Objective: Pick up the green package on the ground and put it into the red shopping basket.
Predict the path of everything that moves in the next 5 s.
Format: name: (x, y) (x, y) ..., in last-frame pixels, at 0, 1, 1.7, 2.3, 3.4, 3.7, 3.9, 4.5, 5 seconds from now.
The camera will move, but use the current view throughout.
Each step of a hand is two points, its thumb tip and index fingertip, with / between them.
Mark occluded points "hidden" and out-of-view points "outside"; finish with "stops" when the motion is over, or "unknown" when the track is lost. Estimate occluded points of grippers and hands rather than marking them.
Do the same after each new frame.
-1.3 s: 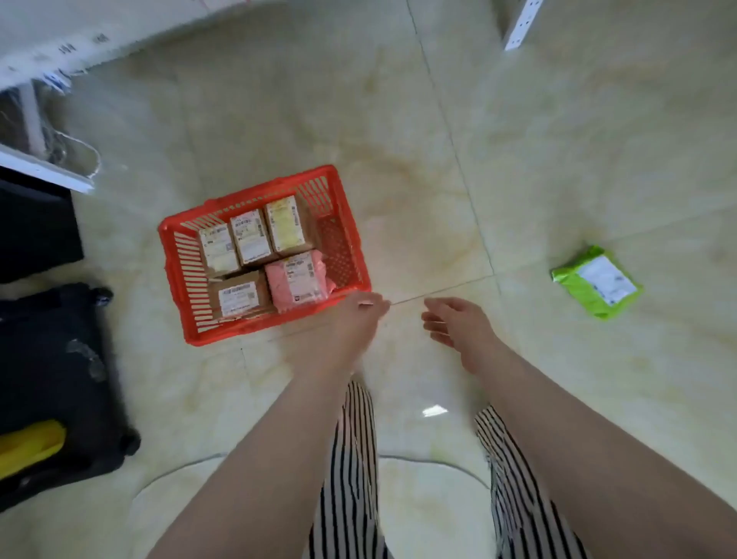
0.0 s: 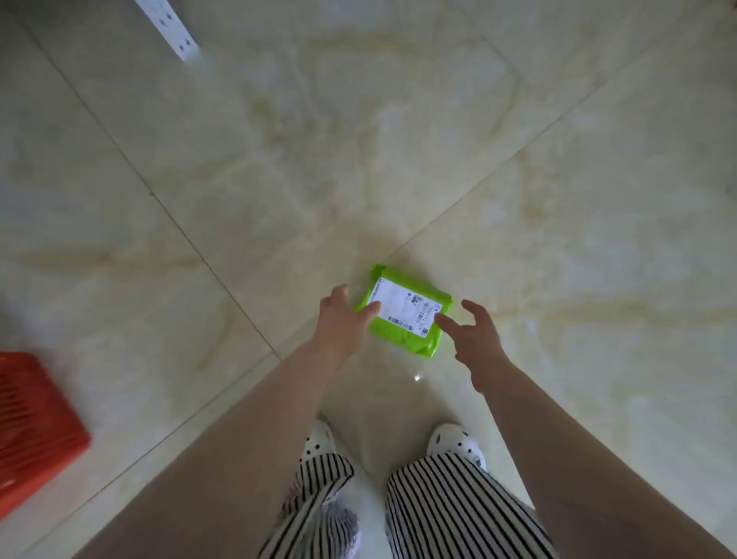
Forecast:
green plastic mailer package with white label: (405, 310) (263, 376) outside outside outside outside outside outside outside
left hand: (378, 304)/(347, 286) (217, 338)/(190, 247) outside unknown
right hand: (434, 318)/(457, 305) (238, 347)/(271, 239) outside outside outside outside outside outside outside

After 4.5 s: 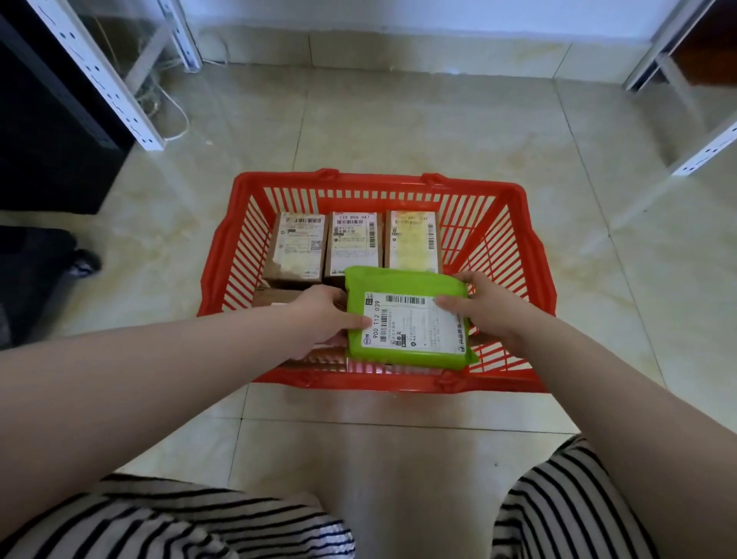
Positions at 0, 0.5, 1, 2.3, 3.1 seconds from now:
green plastic mailer package with white label: (409, 317) (407, 329) (397, 330) stops
left hand: (372, 323)/(364, 311) (371, 344)/(345, 310) (365, 333)/(352, 262) (367, 341)/(354, 278) (366, 322)/(345, 262)
right hand: (437, 303)/(451, 283) (426, 317)/(448, 295) (405, 313)/(453, 290) (381, 340)/(421, 303) (391, 325)/(445, 279)

